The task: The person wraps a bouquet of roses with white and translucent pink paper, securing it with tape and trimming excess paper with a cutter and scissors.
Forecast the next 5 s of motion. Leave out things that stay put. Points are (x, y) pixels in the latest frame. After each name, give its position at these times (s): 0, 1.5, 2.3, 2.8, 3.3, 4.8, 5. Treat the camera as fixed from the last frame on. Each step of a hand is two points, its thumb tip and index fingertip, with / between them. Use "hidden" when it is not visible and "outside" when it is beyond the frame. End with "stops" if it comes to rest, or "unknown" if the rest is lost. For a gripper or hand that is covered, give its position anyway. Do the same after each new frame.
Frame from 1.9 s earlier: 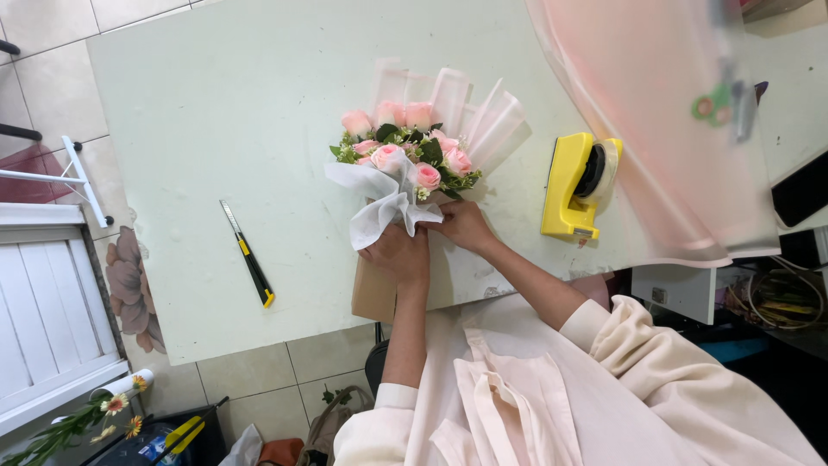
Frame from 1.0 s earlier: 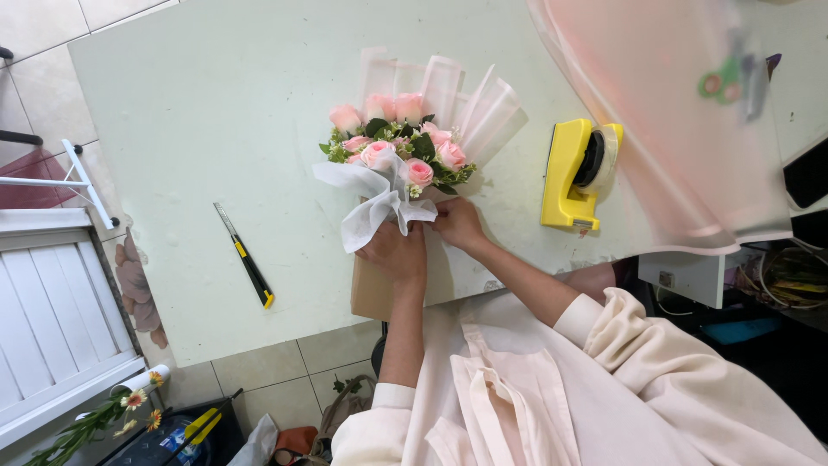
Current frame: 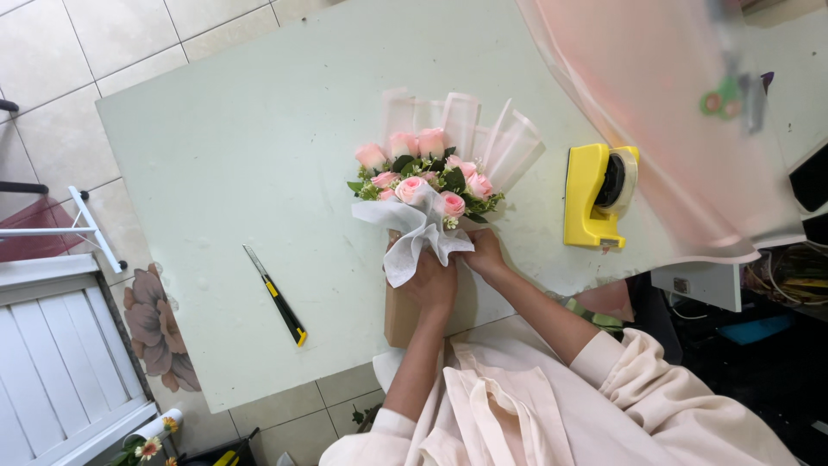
pink rose bouquet with cardboard base: (427, 211) (427, 216) (416, 215) (416, 200) (413, 194) (389, 201) (388, 206)
left hand: (452, 253)/(422, 250) (424, 261)/(408, 236) (417, 250)/(405, 234) (414, 245)/(404, 237) (437, 232)/(403, 224) (399, 263)/(399, 255) (389, 260)/(404, 241)
right hand: (458, 255)/(460, 249) (461, 251)/(463, 257) (448, 251)/(446, 251) (451, 241)/(453, 243) (441, 247)/(449, 247) (425, 272)/(443, 249) (413, 272)/(451, 237)

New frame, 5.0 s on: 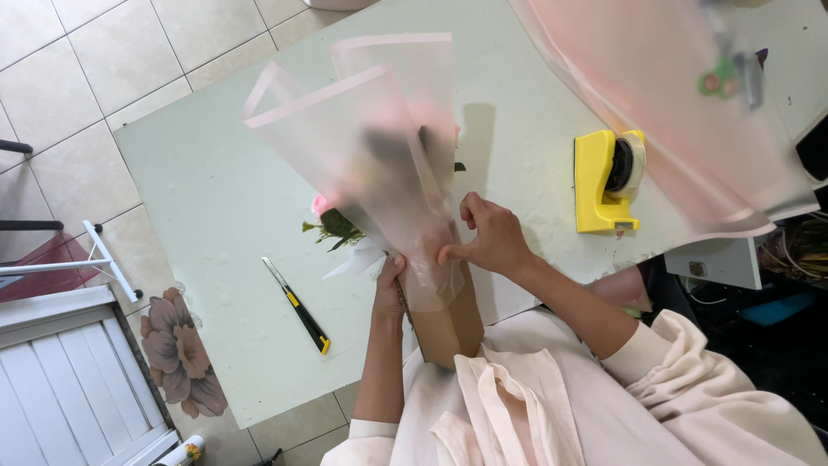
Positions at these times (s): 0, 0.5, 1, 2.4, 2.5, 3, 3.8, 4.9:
pink rose bouquet with cardboard base: (404, 205) (409, 214) (421, 223) (433, 219) (432, 218) (425, 218) (415, 223) (420, 198)
left hand: (407, 258)/(419, 239) (405, 264)/(417, 249) (421, 270)/(431, 256) (433, 265)/(438, 248) (432, 264)/(435, 246) (428, 268)/(435, 240) (419, 272)/(420, 249) (458, 240)/(420, 232)
right hand: (434, 264)/(467, 229) (613, 216)/(626, 208) (641, 202)/(648, 206) (473, 272)/(479, 273) (471, 270)/(476, 268) (477, 265)/(475, 257) (461, 262)/(477, 243) (454, 276)/(448, 247)

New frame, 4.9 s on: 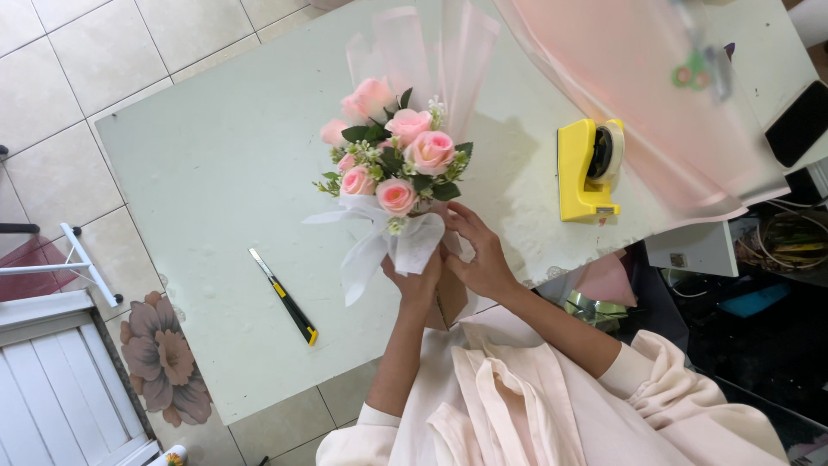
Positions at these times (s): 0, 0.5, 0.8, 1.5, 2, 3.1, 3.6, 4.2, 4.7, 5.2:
pink rose bouquet with cardboard base: (408, 179) (395, 194) (412, 200) (397, 192) (418, 196) (422, 187) (447, 185) (443, 188) stops
left hand: (446, 218)/(408, 214) (418, 231)/(369, 217) (421, 248)/(377, 233) (410, 230)/(365, 221) (419, 236)/(385, 222) (439, 222)/(401, 220) (471, 218)/(423, 212) (468, 227)/(420, 215) (465, 234)/(419, 222) (460, 241)/(423, 221)
right hand: (443, 257)/(436, 228) (524, 190)/(506, 190) (500, 149)/(558, 134) (596, 207)/(609, 197) (601, 194)/(606, 196) (567, 269)/(571, 266) (472, 240)/(475, 216) (481, 236)/(476, 235) (456, 252)/(460, 259) (457, 237)/(458, 243)

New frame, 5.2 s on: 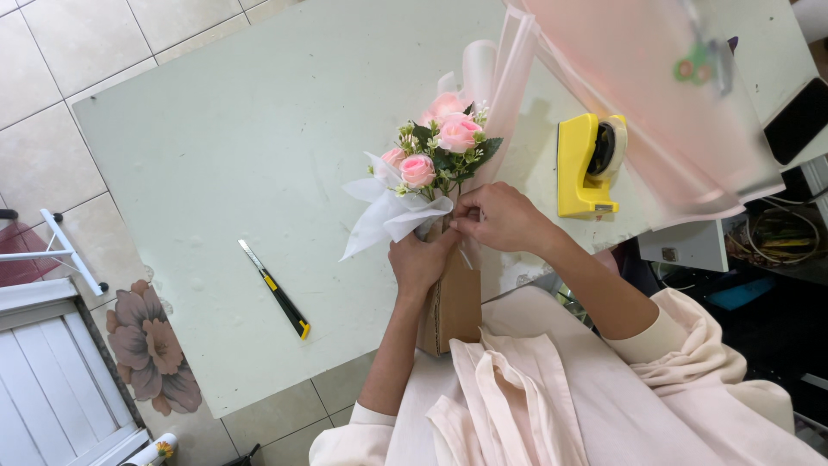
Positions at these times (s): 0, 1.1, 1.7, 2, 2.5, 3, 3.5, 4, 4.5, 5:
pink rose bouquet with cardboard base: (440, 185) (437, 187) (442, 189) (441, 190) (435, 187) (430, 190) (431, 178) (432, 165) (414, 190) (406, 202)
left hand: (460, 236)/(421, 214) (456, 244)/(418, 217) (461, 244)/(429, 221) (467, 238)/(437, 235) (451, 231)/(426, 232) (449, 225)/(411, 218) (438, 207)/(406, 205) (444, 244)/(385, 212) (420, 268)/(390, 223) (410, 272)/(389, 238)
right hand: (456, 231)/(457, 238) (462, 229)/(465, 224) (472, 228)/(469, 224) (479, 231)/(472, 224) (463, 226)/(492, 218) (472, 221)/(463, 228) (472, 211)/(466, 222) (448, 233)/(452, 201) (527, 141)/(512, 138) (526, 106)/(547, 96)

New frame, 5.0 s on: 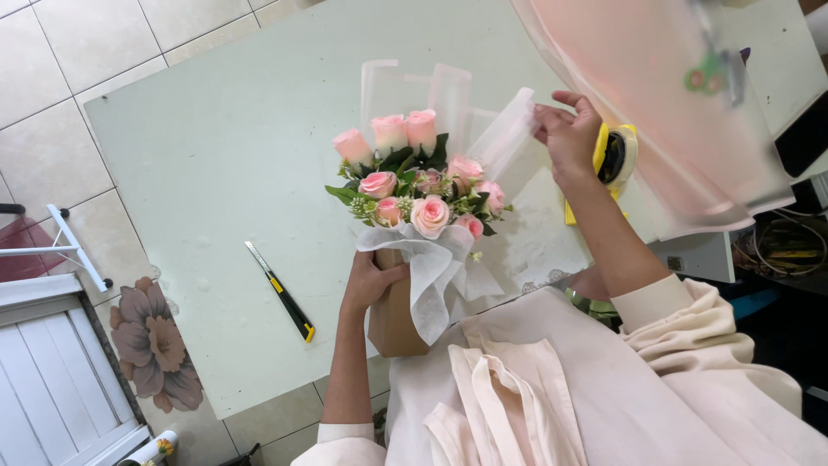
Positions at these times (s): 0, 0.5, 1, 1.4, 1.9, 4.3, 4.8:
pink rose bouquet with cardboard base: (414, 207) (408, 194) (415, 185) (423, 177) (413, 176) (268, 220) (270, 216)
translucent pink wrapping sheet: (657, 104) (657, 104) (666, 93) (686, 84) (768, 88) (645, 172) (431, 175)
left hand: (417, 277)/(396, 243) (424, 235)/(394, 228) (416, 237)/(390, 226) (434, 230)/(411, 222) (435, 229)/(411, 223) (268, 277)/(252, 285) (399, 271)/(381, 259)
right hand: (537, 114)/(558, 104) (690, 174)/(700, 156) (708, 180)/(705, 182) (803, 132)/(778, 144) outside (748, 133)/(770, 126) (508, 222)/(532, 210)

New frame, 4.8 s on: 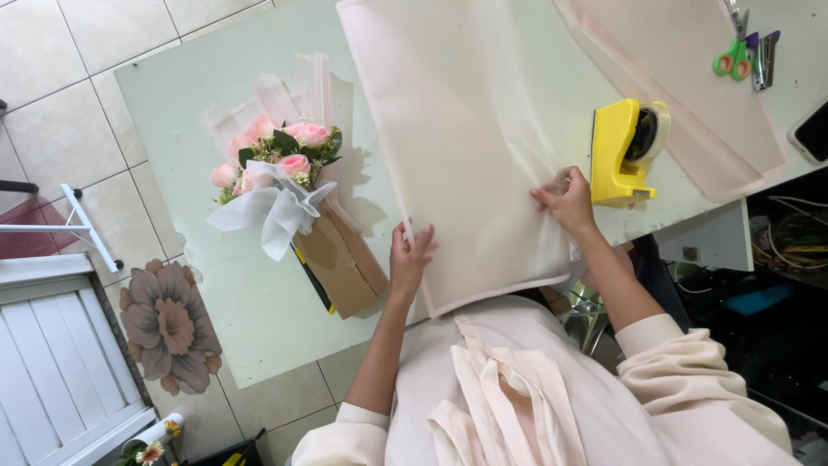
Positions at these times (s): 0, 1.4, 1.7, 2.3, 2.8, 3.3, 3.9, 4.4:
black and yellow cutter: (314, 282) (266, 304) (462, 245) (629, 298) (646, 183) (598, 241) (622, 228) (580, 248)
translucent pink wrapping sheet: (459, 149) (443, 140) (443, 140) (443, 140) (461, 133) (459, 138) (459, 142) (432, 150)
left hand: (428, 239)/(408, 231) (306, 334)/(298, 331) (462, 289)/(460, 277) (546, 257)/(544, 234) (477, 260)/(432, 238) (474, 260)/(439, 234) (471, 261)/(446, 229) (426, 278)/(412, 238)
right hand: (534, 198)/(558, 187) (457, 271)/(455, 260) (462, 259)/(445, 255) (621, 306)/(625, 305) (607, 194)/(657, 191) (588, 247)/(607, 238) (596, 244)/(604, 238) (552, 270)/(563, 259)

